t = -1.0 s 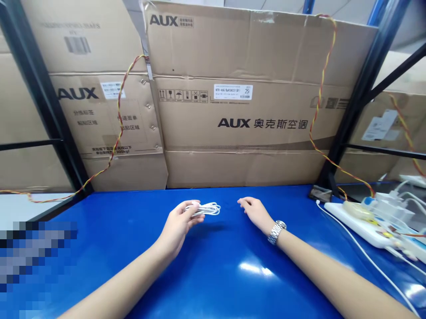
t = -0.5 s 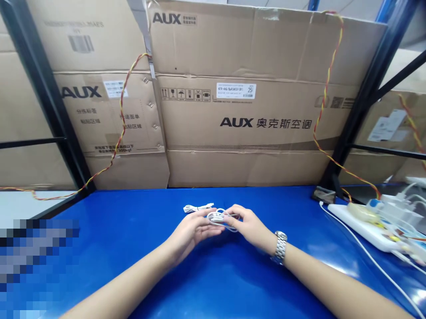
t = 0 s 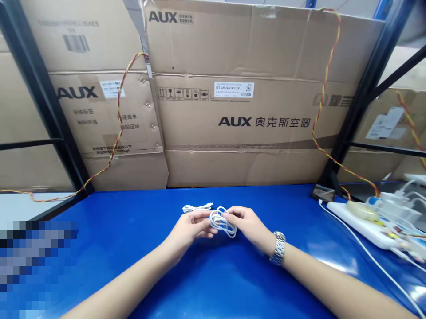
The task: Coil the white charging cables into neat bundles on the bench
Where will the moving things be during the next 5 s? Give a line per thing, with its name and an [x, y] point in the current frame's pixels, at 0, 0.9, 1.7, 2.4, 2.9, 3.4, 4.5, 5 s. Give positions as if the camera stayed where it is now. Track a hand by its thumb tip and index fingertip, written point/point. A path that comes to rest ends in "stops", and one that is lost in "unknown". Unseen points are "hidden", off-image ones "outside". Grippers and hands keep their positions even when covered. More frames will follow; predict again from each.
white charging cable: [223, 222] [215, 245] [214, 245] [213, 247] [212, 250] [219, 263] [217, 268] [217, 272]
left hand: [216, 220]/[219, 214] [216, 218]/[217, 220] [214, 218]/[210, 207] [217, 228]/[220, 222] [219, 232]/[222, 233] [217, 225]/[216, 226] [218, 224]/[223, 219] [222, 231]/[227, 231]
right hand: [224, 214]/[224, 220] [220, 224]/[221, 222] [224, 215]/[227, 222] [221, 222]/[224, 227] [222, 220]/[224, 225] [221, 225]/[225, 229] [219, 227]/[224, 240] [217, 236]/[217, 236]

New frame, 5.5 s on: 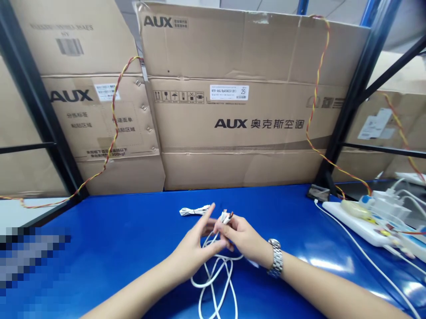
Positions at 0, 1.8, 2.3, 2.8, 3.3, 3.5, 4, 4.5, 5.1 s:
white charging cable: [216, 273] [227, 185] [205, 194] [194, 199] [195, 217] [208, 216] [227, 223] [231, 219] [221, 206]
left hand: [224, 243]/[223, 211] [159, 185]/[149, 189] [134, 185]/[141, 184] [126, 191]/[130, 186] [138, 181]/[141, 182] [151, 183]/[163, 190] [207, 246]/[205, 238] [208, 253]/[198, 256] [210, 221]/[200, 238]

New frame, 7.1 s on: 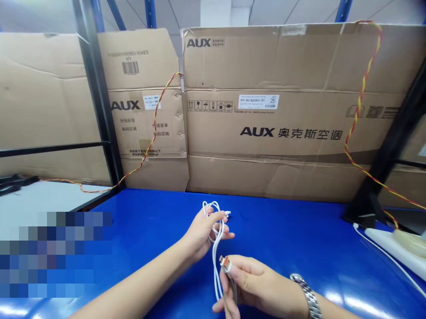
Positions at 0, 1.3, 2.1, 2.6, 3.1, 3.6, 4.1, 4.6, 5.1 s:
white charging cable: [217, 241] [242, 244] [232, 249] [228, 249] [224, 237] [232, 236] [235, 243] [241, 248] [243, 243]
left hand: [228, 212]/[217, 212] [254, 256]/[238, 258] [233, 215]/[236, 244] [244, 232]/[236, 243] [240, 228]/[232, 236] [245, 252]/[247, 254] [243, 258]/[240, 267] [241, 261]/[241, 227] [241, 252]/[239, 254]
right hand: [231, 264]/[226, 289] [266, 212]/[258, 219] [250, 261]/[235, 251] [239, 270]/[232, 269] [242, 258]/[226, 254] [239, 238]/[236, 229] [236, 249]/[232, 244] [237, 239]/[239, 245] [247, 224]/[255, 243]

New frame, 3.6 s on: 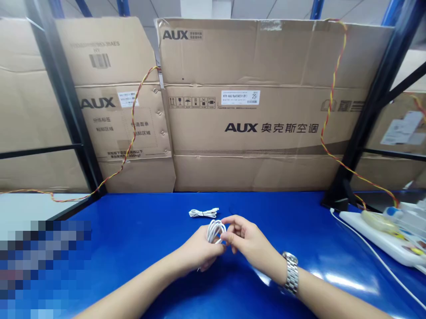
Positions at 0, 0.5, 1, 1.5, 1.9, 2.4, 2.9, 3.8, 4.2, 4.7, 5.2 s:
white charging cable: [215, 233] [219, 240] [225, 244] [227, 238] [224, 226] [207, 215] [207, 214] [218, 225] [215, 224] [215, 221] [230, 233]
black twist tie: [232, 211] [232, 211] [232, 211] [232, 211] [232, 211] [232, 211] [232, 210] [211, 222] [215, 229] [214, 227] hidden
left hand: [229, 247]/[231, 249] [228, 253]/[225, 262] [226, 257]/[226, 224] [226, 248]/[223, 250] [230, 236]/[225, 237] [216, 218]/[212, 224] [216, 218]/[210, 222] unknown
right hand: [222, 234]/[220, 226] [218, 246]/[216, 241] [220, 236]/[224, 241] [231, 220]/[239, 237] [239, 209]/[239, 225] [229, 209]/[233, 209] [234, 209]/[234, 214] [220, 227]/[223, 233] [221, 232]/[223, 238] [221, 227]/[223, 231] [233, 239]/[230, 237]

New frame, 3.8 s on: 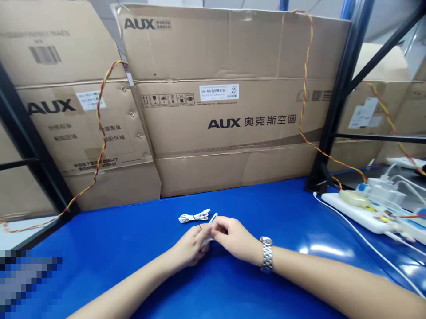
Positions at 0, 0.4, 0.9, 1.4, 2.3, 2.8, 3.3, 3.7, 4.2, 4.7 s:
white charging cable: [209, 230] [206, 230] [206, 226] [222, 236] [231, 250] [221, 245] [213, 242] [215, 241] [216, 248] [219, 238]
black twist tie: [201, 228] [206, 235] [205, 232] hidden hidden hidden hidden hidden hidden hidden
right hand: [211, 232]/[215, 238] [213, 237]/[216, 243] [213, 231]/[215, 234] [226, 242]/[223, 241] [225, 247]/[223, 258] [219, 230]/[218, 232] [217, 232]/[217, 233] [221, 237]/[217, 232] [221, 244]/[217, 242] [213, 225]/[218, 232]

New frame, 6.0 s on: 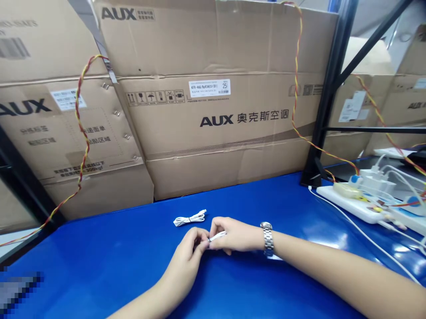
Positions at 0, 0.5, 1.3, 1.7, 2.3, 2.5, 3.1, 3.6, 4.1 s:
white charging cable: [215, 238] [215, 241] [207, 252] [206, 243] [209, 229] [206, 232] [214, 212] [225, 203] [223, 196]
black twist tie: hidden hidden hidden [204, 243] [207, 227] [206, 232] [214, 211] hidden hidden
left hand: [208, 238]/[208, 246] [209, 240]/[209, 248] [212, 242]/[207, 246] [206, 230]/[207, 235] [205, 227]/[204, 228] [207, 229]/[205, 224] [200, 224]/[204, 228] [190, 225]/[191, 212] [191, 219]/[194, 222]
right hand: [211, 247]/[213, 239] [210, 248]/[211, 244] [215, 255]/[208, 254] [216, 241]/[210, 244] [209, 227]/[212, 228] [208, 224]/[211, 230] [219, 210]/[221, 216] [225, 207]/[229, 207] [223, 213]/[218, 212]

